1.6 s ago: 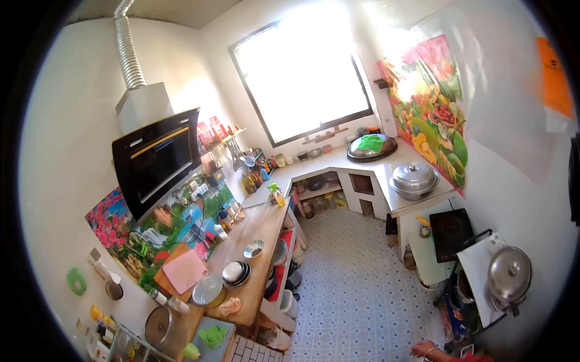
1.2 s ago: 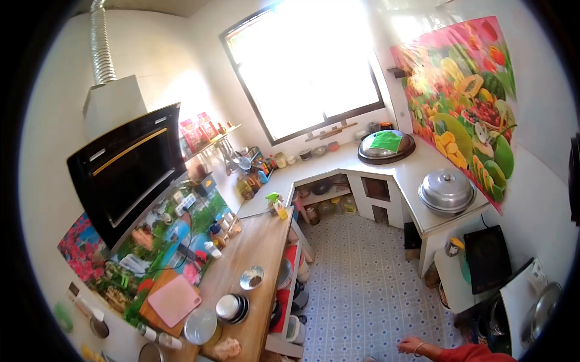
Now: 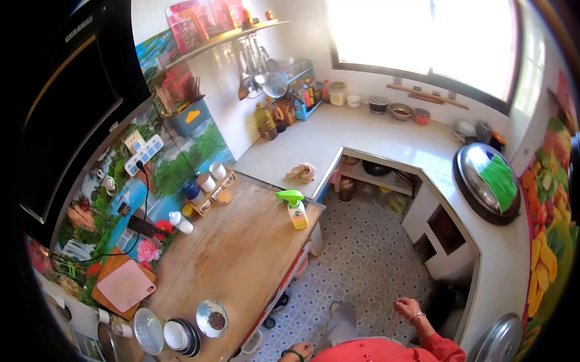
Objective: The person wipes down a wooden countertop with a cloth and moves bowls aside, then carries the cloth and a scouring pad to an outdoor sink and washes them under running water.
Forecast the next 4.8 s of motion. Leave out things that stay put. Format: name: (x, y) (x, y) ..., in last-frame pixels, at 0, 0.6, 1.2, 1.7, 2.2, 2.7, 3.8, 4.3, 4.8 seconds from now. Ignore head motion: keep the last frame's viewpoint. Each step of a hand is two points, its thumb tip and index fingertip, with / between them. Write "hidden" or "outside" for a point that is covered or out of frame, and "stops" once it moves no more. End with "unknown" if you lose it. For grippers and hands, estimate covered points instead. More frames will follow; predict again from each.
spray bottle with green trigger: (296, 211) (297, 211) (296, 213) (254, 229) (254, 229) (249, 225) stops
left hand: (315, 346)/(310, 343) (303, 211)/(276, 207) (302, 202)/(284, 202) (259, 220)/(244, 219) (247, 230)/(234, 229) (225, 223)/(231, 223) stops
right hand: (397, 302)/(395, 303) (399, 238)/(399, 242) (348, 189)/(349, 192) (317, 185)/(318, 187) (241, 182)/(240, 181) (227, 190)/(226, 185) (231, 199)/(221, 191) (232, 200)/(227, 191) (235, 194)/(224, 191)

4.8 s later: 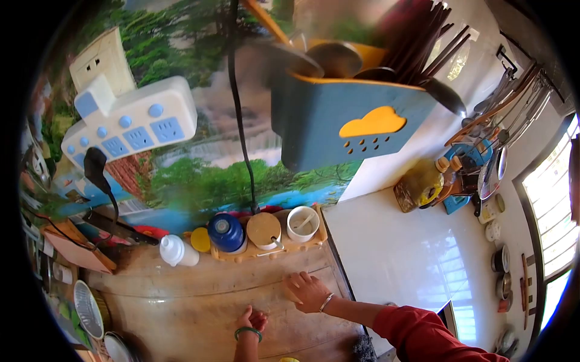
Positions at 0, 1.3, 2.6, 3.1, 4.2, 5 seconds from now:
round wooden jar lid: (294, 288) (292, 224) (307, 217) (307, 217) (333, 262) (359, 294)
wooden spice rack with jars: (266, 235) (266, 235) (273, 232) (275, 231) (294, 269) (311, 299)
right hand: (300, 298)/(287, 279) (289, 236)/(286, 213) (315, 227)/(317, 230) (318, 230)/(315, 229) (342, 268)/(345, 270) (370, 297)/(373, 295)

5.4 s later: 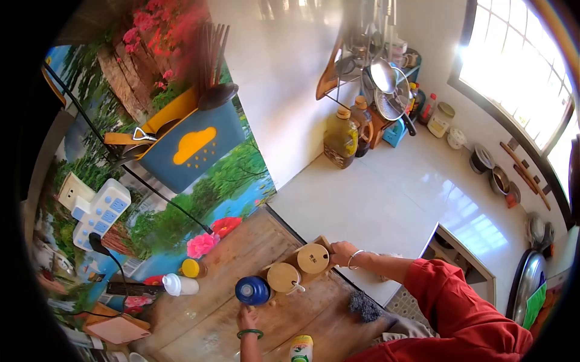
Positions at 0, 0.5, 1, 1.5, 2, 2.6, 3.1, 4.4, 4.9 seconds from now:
round wooden jar lid: (313, 258) (313, 253) (325, 166) (318, 154) (316, 149) stops
wooden spice rack with jars: (285, 277) (286, 274) (306, 194) (300, 181) stops
beige cloth: (386, 266) (386, 266) (386, 266) (386, 266) (386, 266) (386, 266) (386, 266) (286, 272) (263, 243)
left hand: (239, 303)/(247, 304) (252, 299)/(252, 299) (276, 228)/(276, 233) (275, 208)/(277, 216) (272, 206)/(275, 211) (269, 202)/(276, 211) (276, 194)/(279, 198) (238, 320)/(222, 316) (233, 317)/(216, 315)
right hand: (331, 257)/(334, 256) (334, 252)/(336, 252) (342, 164)/(343, 165) (334, 153)/(334, 155) (334, 147)/(334, 146) (337, 165)/(333, 165) (341, 186)/(342, 176) (277, 252)/(274, 252) (244, 242)/(247, 223)

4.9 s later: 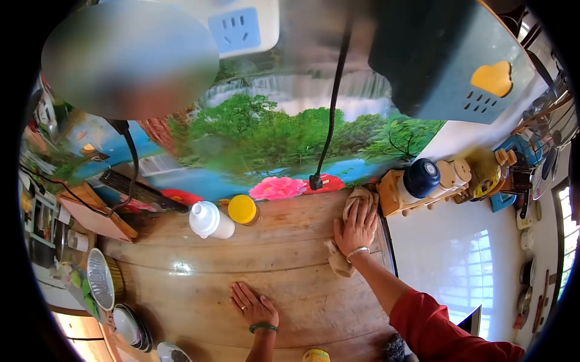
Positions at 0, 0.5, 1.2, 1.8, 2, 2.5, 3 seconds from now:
beige cloth: (352, 231) (290, 259) (345, 228) (368, 284) (372, 299) (304, 231) (285, 234)
right hand: (340, 220)/(359, 201) (288, 276)/(272, 262) (347, 226)/(342, 209) (367, 299)/(380, 277) (366, 309)/(374, 286) (291, 234)/(283, 211) (270, 236)/(255, 220)

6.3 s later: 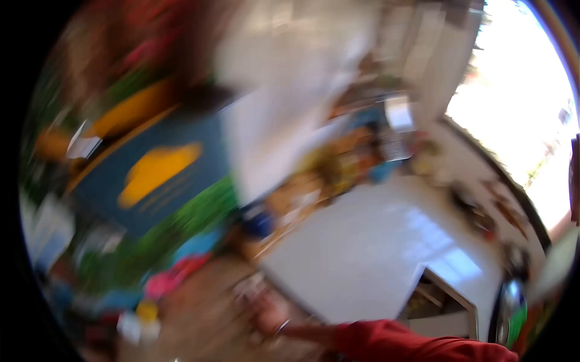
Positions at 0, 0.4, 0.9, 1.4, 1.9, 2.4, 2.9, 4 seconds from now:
beige cloth: hidden (213, 306) (195, 322) (202, 332) (202, 332) (202, 332) (190, 323) (185, 311)
small jar with yellow lid: (147, 311) (147, 311) (147, 311) (143, 311) (177, 294) (200, 273) stops

